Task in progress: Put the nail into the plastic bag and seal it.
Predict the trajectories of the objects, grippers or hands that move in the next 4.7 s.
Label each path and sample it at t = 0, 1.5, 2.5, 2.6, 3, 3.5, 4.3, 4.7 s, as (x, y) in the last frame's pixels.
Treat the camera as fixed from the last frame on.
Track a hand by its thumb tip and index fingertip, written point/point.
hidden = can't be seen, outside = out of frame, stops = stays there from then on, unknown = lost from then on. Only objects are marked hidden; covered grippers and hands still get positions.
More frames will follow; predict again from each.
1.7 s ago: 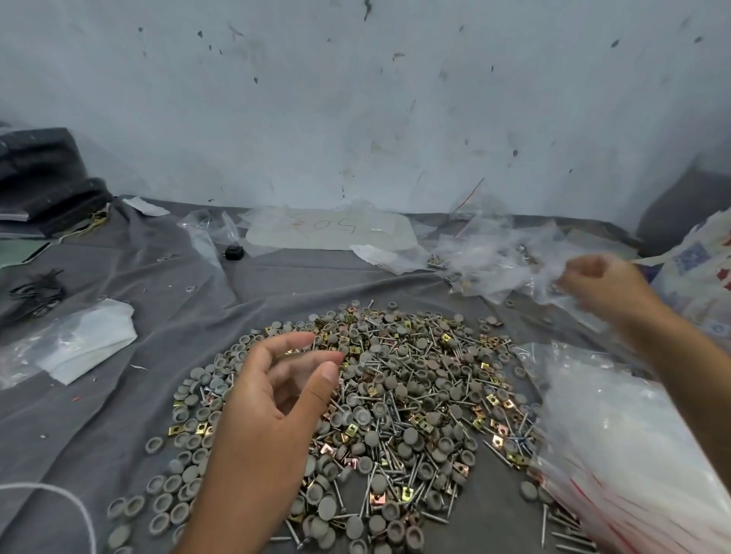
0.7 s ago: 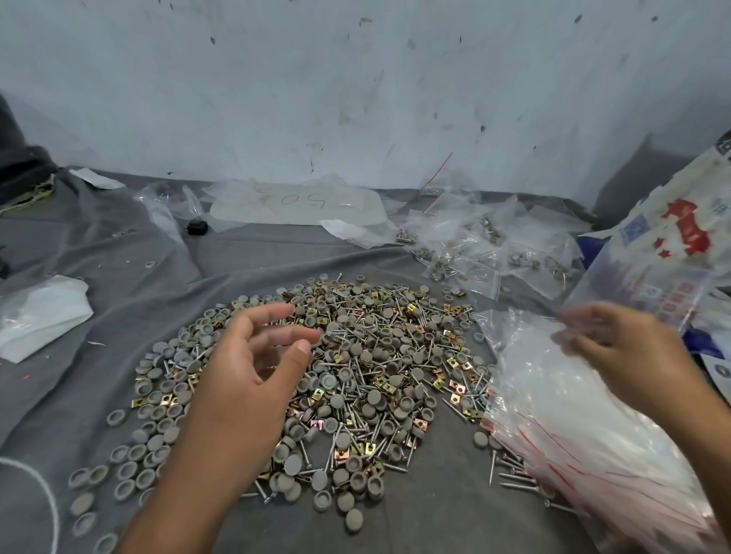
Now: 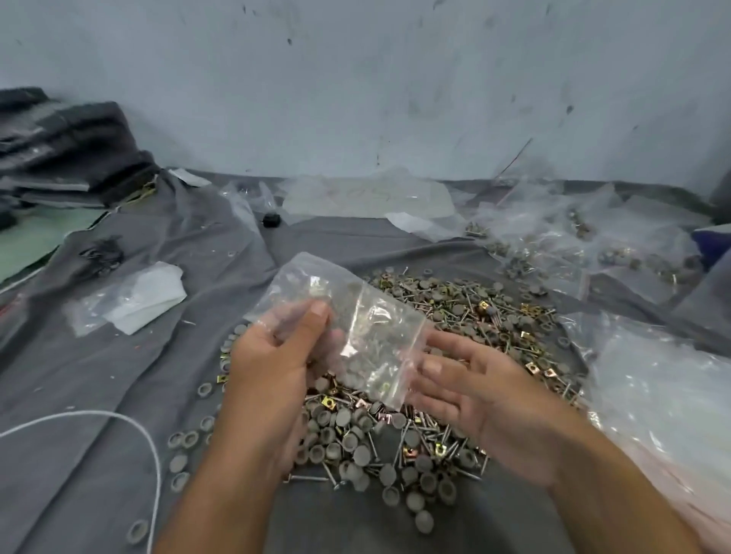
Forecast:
clear zip bag with red seal: (345, 328) (378, 314) (385, 359) (391, 363) (389, 359) (390, 359) (389, 353) (362, 300)
bunch of grey plastic caps: hidden hidden (423, 349) (421, 344) (406, 348) (401, 355) (403, 348) (352, 308)
left hand: (325, 315)/(328, 306) (330, 327)/(352, 301) (399, 372)/(395, 335) (410, 372)/(403, 332) (417, 361)/(409, 331) (427, 366)/(410, 326) (404, 348)/(410, 317) (320, 318)/(332, 276)
right hand: (422, 355)/(409, 335) (355, 445)/(325, 427) (430, 351)/(424, 334) (427, 350)/(425, 331) (414, 357)/(419, 336) (413, 351)/(420, 333) (416, 343)/(398, 324) (411, 351)/(398, 348)

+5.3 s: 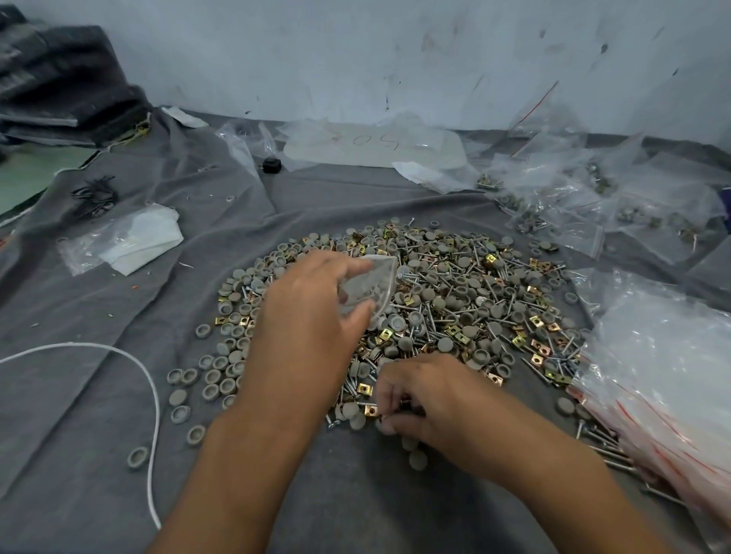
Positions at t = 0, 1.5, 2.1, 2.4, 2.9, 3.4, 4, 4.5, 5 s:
clear zip bag with red seal: (369, 287) (379, 305) (369, 294) (365, 294) (374, 305) (373, 304) (351, 287) (367, 296) (350, 282)
left hand: (376, 308)/(372, 261) (399, 326)/(398, 271) (377, 318)/(378, 261) (376, 319)/(375, 260) (395, 328)/(392, 269) (390, 322)/(388, 267) (366, 308)/(358, 252) (380, 323)/(378, 262) (365, 308)/(356, 250)
right hand: (378, 422)/(383, 408) (398, 305)/(397, 293) (358, 407)/(354, 389) (376, 372)/(374, 380) (398, 289)/(398, 284) (395, 293)/(392, 280) (357, 385)/(362, 375) (408, 295)/(399, 282) (387, 317)/(384, 306)

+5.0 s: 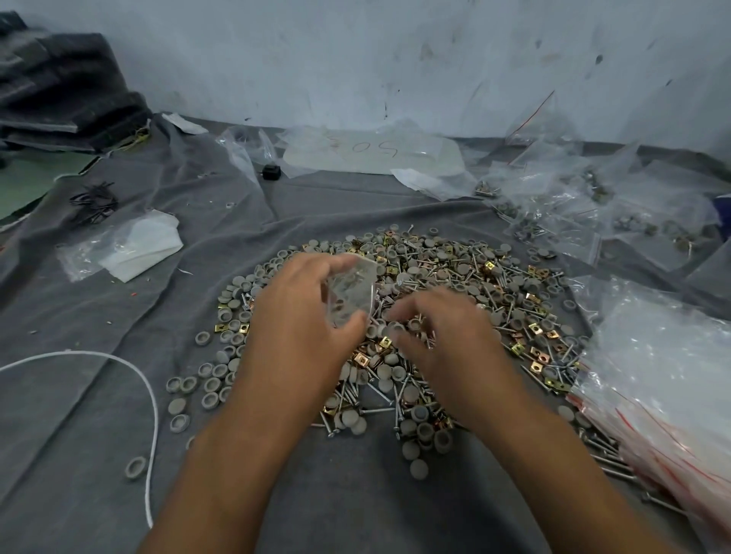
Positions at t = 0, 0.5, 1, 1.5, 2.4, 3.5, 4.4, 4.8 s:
clear zip bag with red seal: (351, 290) (348, 292) (367, 306) (362, 298) (375, 308) (363, 299) stops
left hand: (365, 316)/(357, 258) (361, 314)/(353, 257) (380, 324)/(379, 271) (371, 323)/(367, 268) (392, 328)/(390, 271) (375, 324)/(372, 265) (379, 326)/(375, 265) (382, 326)/(377, 262)
right hand: (387, 325)/(384, 314) (366, 346)/(360, 347) (389, 292)/(385, 277) (377, 348)/(379, 327) (391, 292)/(398, 281) (373, 355)/(375, 342) (406, 312)/(406, 314) (416, 389)/(422, 371)

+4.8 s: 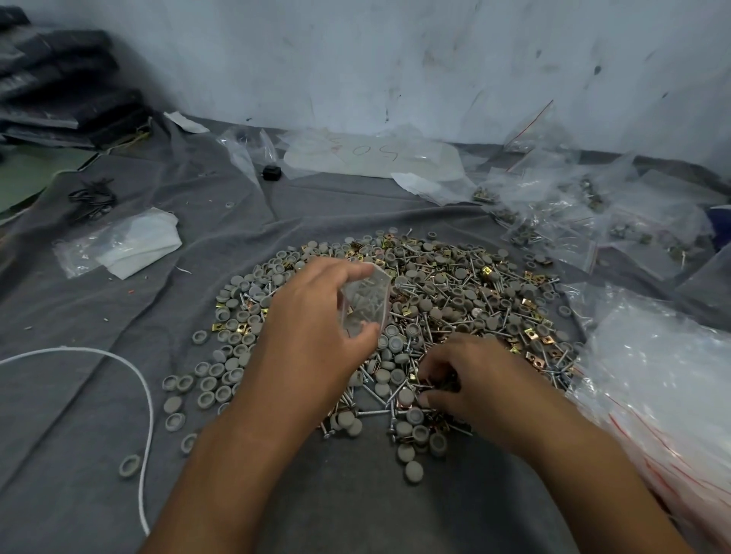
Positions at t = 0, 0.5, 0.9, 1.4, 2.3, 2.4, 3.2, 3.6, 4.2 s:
clear zip bag with red seal: (364, 299) (352, 310) (355, 312) (360, 311) (381, 314) (381, 314) (381, 314) (383, 317) (388, 320)
silver nail: hidden (414, 351) (387, 292) hidden hidden hidden hidden hidden hidden
left hand: (379, 328)/(376, 264) (371, 343)/(378, 274) (374, 344)/(379, 276) (376, 341)/(379, 280) (394, 340)/(394, 278) (396, 341)/(396, 280) (396, 339)/(395, 276) (403, 339)/(402, 279) (407, 341)/(406, 281)
right hand: (412, 392)/(418, 374) (427, 345)/(425, 349) (415, 287)/(402, 279) (405, 283)/(408, 271) (410, 387)/(408, 378) (412, 386)/(408, 379) (412, 343)/(413, 347) (405, 316)/(401, 315) (405, 308)/(406, 287)

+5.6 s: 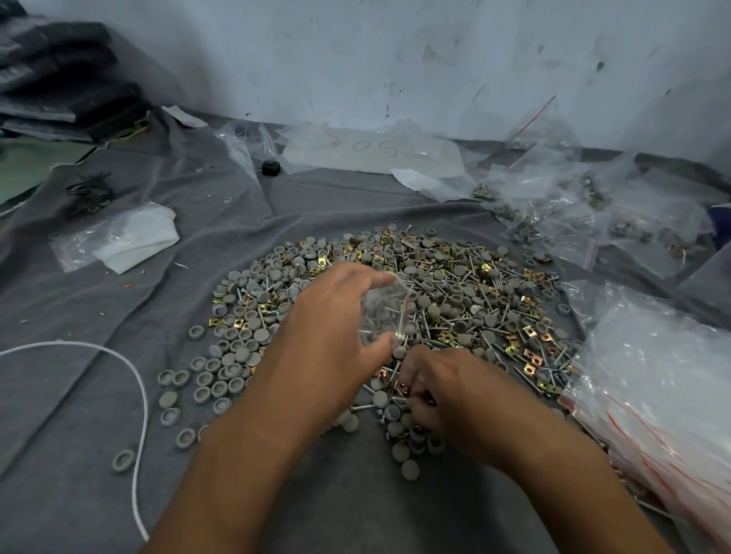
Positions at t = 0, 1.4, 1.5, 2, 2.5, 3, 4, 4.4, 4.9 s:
clear zip bag with red seal: (385, 311) (385, 314) (387, 315) (423, 306) (407, 291) (411, 320) (411, 308) (408, 323) (407, 317)
left hand: (397, 336)/(397, 273) (405, 332)/(406, 276) (403, 329)/(401, 272) (394, 286)/(397, 255) (384, 264)/(359, 224) (415, 283)/(377, 241) (392, 269)/(364, 246) (417, 289)/(386, 246) (399, 265)/(364, 239)
right hand: (406, 390)/(394, 372) (407, 302)/(404, 280) (424, 299)/(408, 283) (478, 259)/(475, 243) (471, 265)/(493, 226) (454, 272)/(474, 247) (456, 279)/(483, 231) (434, 290)/(467, 234) (456, 285)/(478, 236)

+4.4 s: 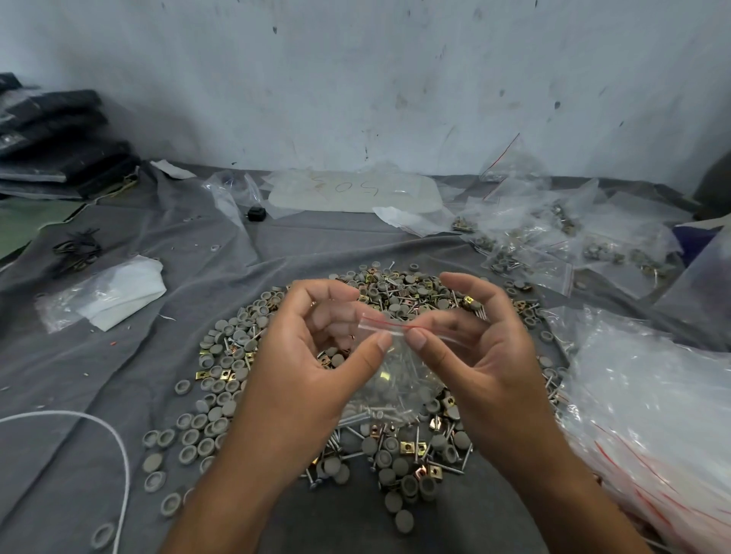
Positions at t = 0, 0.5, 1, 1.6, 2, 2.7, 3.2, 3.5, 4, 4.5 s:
clear zip bag with red seal: (386, 372) (385, 366) (398, 374) (388, 381) (394, 370) (448, 228) hidden hidden hidden hidden
clear zip bag with red seal: hidden hidden hidden hidden hidden hidden hidden outside (450, 310) (357, 307)
left hand: (391, 339)/(361, 297) (373, 317)/(338, 293) (386, 340)/(357, 296) (396, 343)/(361, 301) (391, 346)/(349, 307) (342, 298)/(306, 257) (325, 294)/(303, 264) (346, 306)/(331, 277) (428, 337)/(422, 320) (332, 294)/(322, 311)
right hand: (409, 337)/(437, 280) (429, 332)/(449, 281) (424, 333)/(439, 285) (404, 345)/(423, 291) (419, 337)/(437, 297) (478, 166)/(489, 152) (623, 426)/(641, 376) (655, 365)/(655, 360) (492, 225)/(478, 205) (411, 342)/(392, 345)

